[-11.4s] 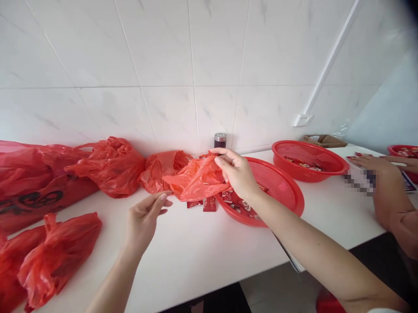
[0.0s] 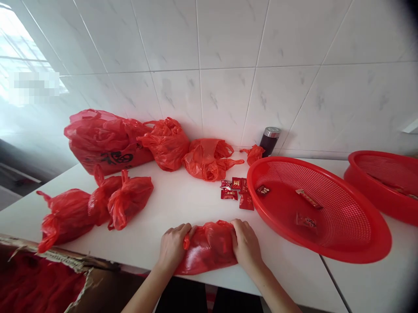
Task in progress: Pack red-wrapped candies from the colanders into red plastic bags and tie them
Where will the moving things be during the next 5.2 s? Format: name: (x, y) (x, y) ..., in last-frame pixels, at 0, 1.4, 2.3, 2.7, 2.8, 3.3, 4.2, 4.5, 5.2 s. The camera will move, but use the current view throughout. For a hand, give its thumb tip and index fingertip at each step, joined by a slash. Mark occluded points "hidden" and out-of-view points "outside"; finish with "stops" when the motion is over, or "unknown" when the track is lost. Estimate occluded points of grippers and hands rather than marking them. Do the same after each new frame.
red plastic bag: (208, 247) hidden (143, 211) stops
red plastic bag: (253, 154) (253, 154) (253, 154) (253, 154) (253, 154) (253, 154) (235, 152) (237, 191) (225, 284)
red-wrapped candy: (229, 195) hidden (217, 199) (222, 219) (233, 214) hidden hidden hidden hidden
right hand: (238, 233)/(231, 233) (209, 197)/(208, 188) (222, 202)/(218, 200) (227, 221)/(223, 222) (241, 215)/(235, 214) (272, 158)/(268, 156) (254, 145)/(248, 137) (290, 183)/(278, 174) (262, 274)/(255, 263)

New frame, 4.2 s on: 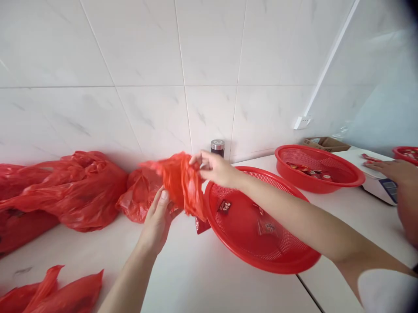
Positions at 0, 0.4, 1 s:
red plastic bag: (182, 183) (190, 244) outside
left hand: (169, 191)/(177, 184) (129, 276)/(132, 268) outside
right hand: (199, 172)/(190, 165) (243, 216)/(228, 211) outside

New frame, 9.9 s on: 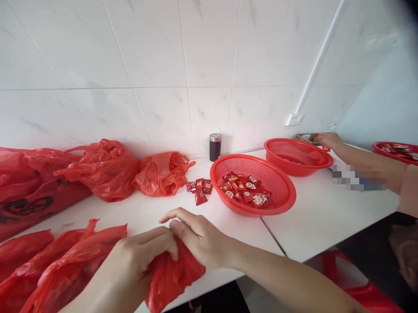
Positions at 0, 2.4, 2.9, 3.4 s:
red plastic bag: (173, 271) hidden outside outside
red plastic bag: hidden (172, 175) (153, 167) (153, 207)
right hand: (172, 228)/(159, 227) (177, 170)/(178, 171) (160, 146)/(162, 152) (218, 168)/(217, 176)

